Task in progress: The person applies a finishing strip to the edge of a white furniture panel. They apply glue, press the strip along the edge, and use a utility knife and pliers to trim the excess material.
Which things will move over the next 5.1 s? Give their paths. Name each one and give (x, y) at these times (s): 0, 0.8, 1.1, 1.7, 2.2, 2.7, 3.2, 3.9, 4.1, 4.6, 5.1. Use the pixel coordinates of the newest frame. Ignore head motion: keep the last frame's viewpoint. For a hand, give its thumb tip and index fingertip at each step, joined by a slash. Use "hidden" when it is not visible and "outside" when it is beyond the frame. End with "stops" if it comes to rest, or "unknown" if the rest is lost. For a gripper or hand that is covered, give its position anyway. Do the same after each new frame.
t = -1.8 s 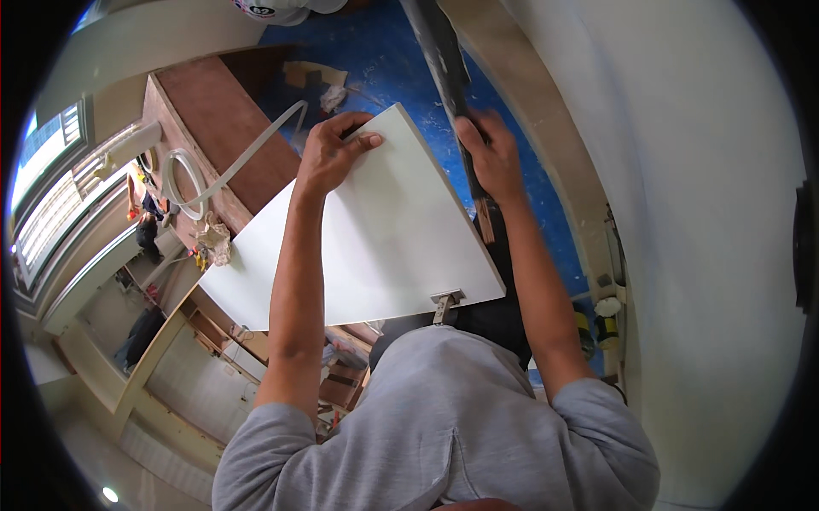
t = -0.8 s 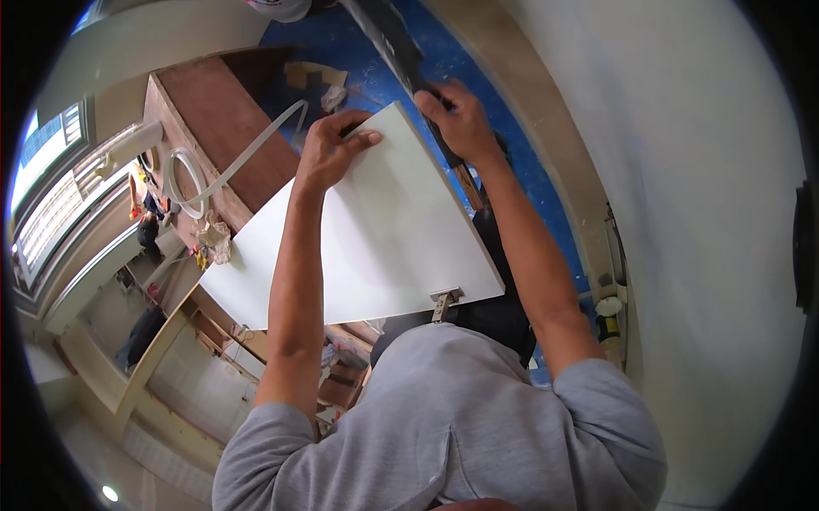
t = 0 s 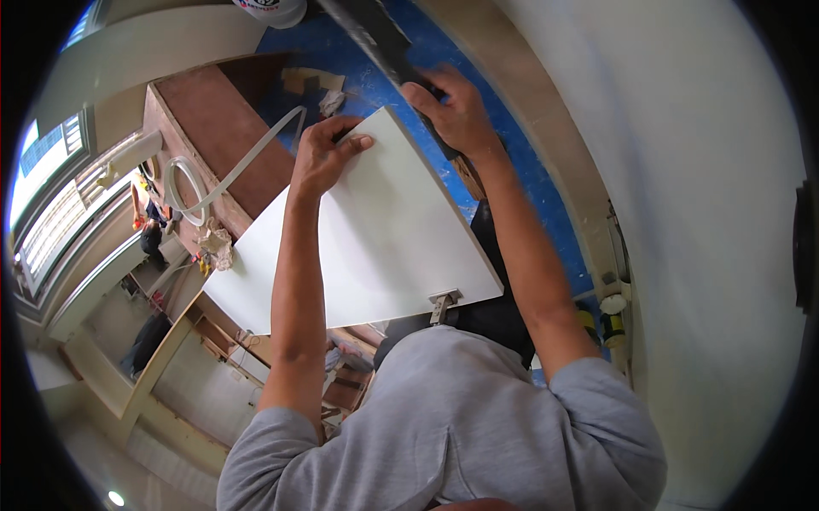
wooden stick wrapped in dark sandpaper: (397, 66) (389, 86) (360, 74) (377, 80) (353, 66) (357, 67) (378, 72) (348, 71) (320, 66) (310, 122) (308, 122)
left hand: (372, 141)/(364, 126) (369, 140)/(362, 127) (369, 141)/(362, 126) (369, 139)/(363, 126) (369, 141)/(362, 128) (370, 142)/(362, 128) (369, 142)/(362, 128) (350, 105)/(346, 35) (338, 92)/(331, 39) (326, 136)/(320, 96) (322, 124)/(320, 96)
right hand: (400, 99)/(405, 82) (403, 111)/(407, 93) (384, 109)/(383, 91) (390, 102)/(393, 88) (373, 97)/(375, 82) (374, 97)/(376, 85) (396, 89)/(402, 78) (358, 96)/(347, 23) (356, 89)/(348, 24) (378, 112)/(389, 108) (391, 123)/(396, 112)

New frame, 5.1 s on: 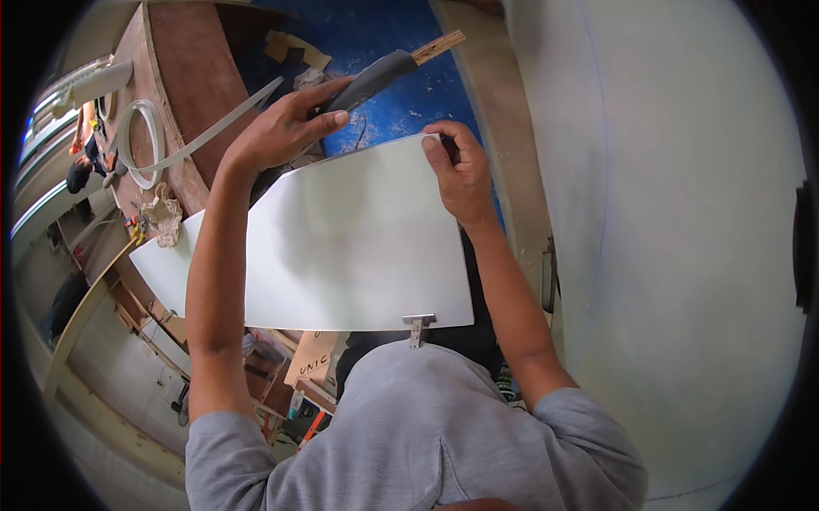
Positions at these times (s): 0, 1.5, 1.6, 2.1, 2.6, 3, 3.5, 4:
wooden stick wrapped in dark sandpaper: (326, 109) (190, 200) (163, 198) (119, 166) (123, 172) stops
yellow-handled pliers: (136, 233) (136, 233) (136, 233) (136, 233) (145, 225) (136, 233) (102, 260) (151, 217)
left hand: (357, 122)/(348, 83) (208, 197)/(198, 153) (180, 192)/(167, 157) (129, 156)/(115, 147) (158, 226)/(144, 210) (146, 229)/(139, 217) (99, 238)/(114, 222) (175, 240)/(190, 174)
right hand: (423, 142)/(427, 131) (475, 103)/(480, 108) (480, 98)/(488, 106) (521, 92)/(523, 96) (534, 90)/(535, 96) (529, 89)/(518, 98) (524, 88)/(511, 99) (446, 110)/(441, 117)

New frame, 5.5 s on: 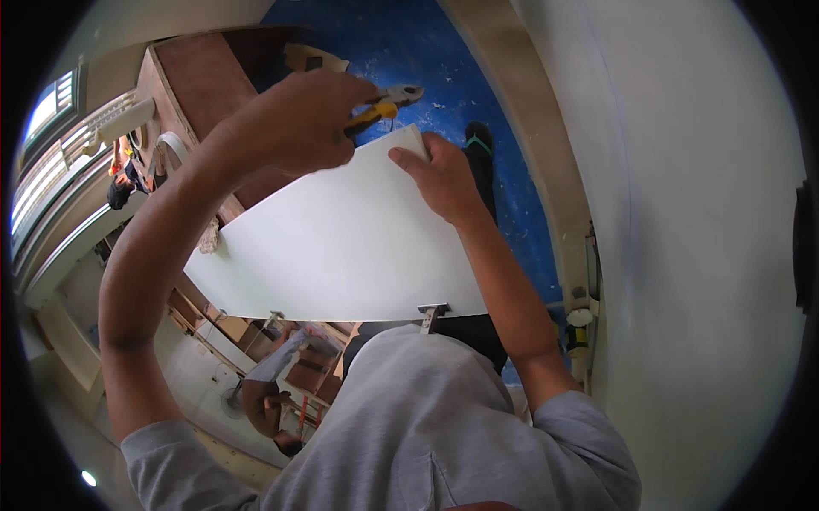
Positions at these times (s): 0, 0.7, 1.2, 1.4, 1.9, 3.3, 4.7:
yellow-handled pliers: (371, 114) (381, 126) (379, 119) (380, 116) (382, 134) (348, 146) (232, 223)
left hand: (330, 147)/(366, 99) (326, 148)/(364, 105) (327, 153)/(367, 108) (327, 152)/(364, 105) (323, 162)/(361, 107) (305, 184)/(338, 129) (244, 254)/(222, 218)
right hand: (391, 152)/(404, 153) (390, 154)/(404, 155) (388, 153)/(405, 155) (387, 153)/(404, 155) (389, 154)/(404, 156) (396, 153)/(405, 152) (445, 125)/(437, 115)

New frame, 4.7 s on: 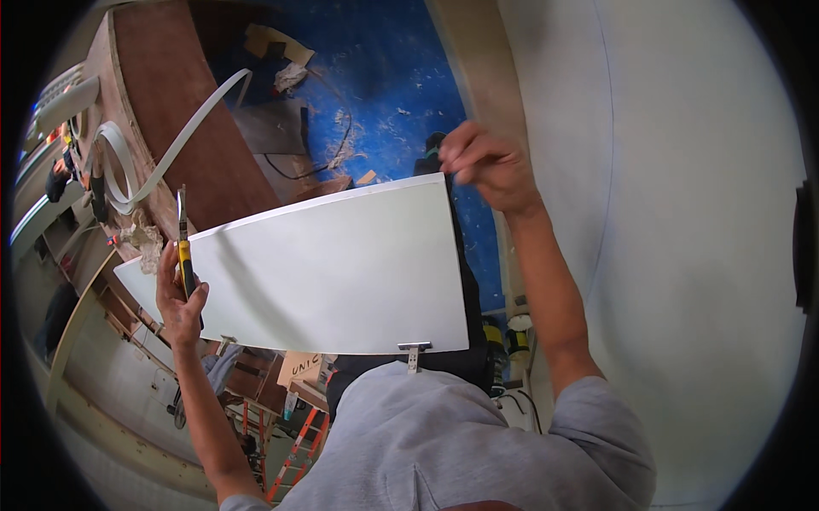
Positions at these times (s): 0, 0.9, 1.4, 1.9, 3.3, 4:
yellow-handled pliers: (186, 253) (182, 222) (196, 239) (135, 271) hidden (128, 303)
left hand: (201, 288)/(171, 243) (193, 255)/(163, 202) (210, 259)/(176, 207) (173, 257)/(133, 239) (285, 351)/(284, 346) (358, 342)/(357, 337)
right hand: (465, 169)/(459, 157) (424, 156)/(405, 159) (422, 198)/(428, 168) (459, 151)/(463, 145) (529, 113)/(537, 93) (354, 310)/(317, 305)

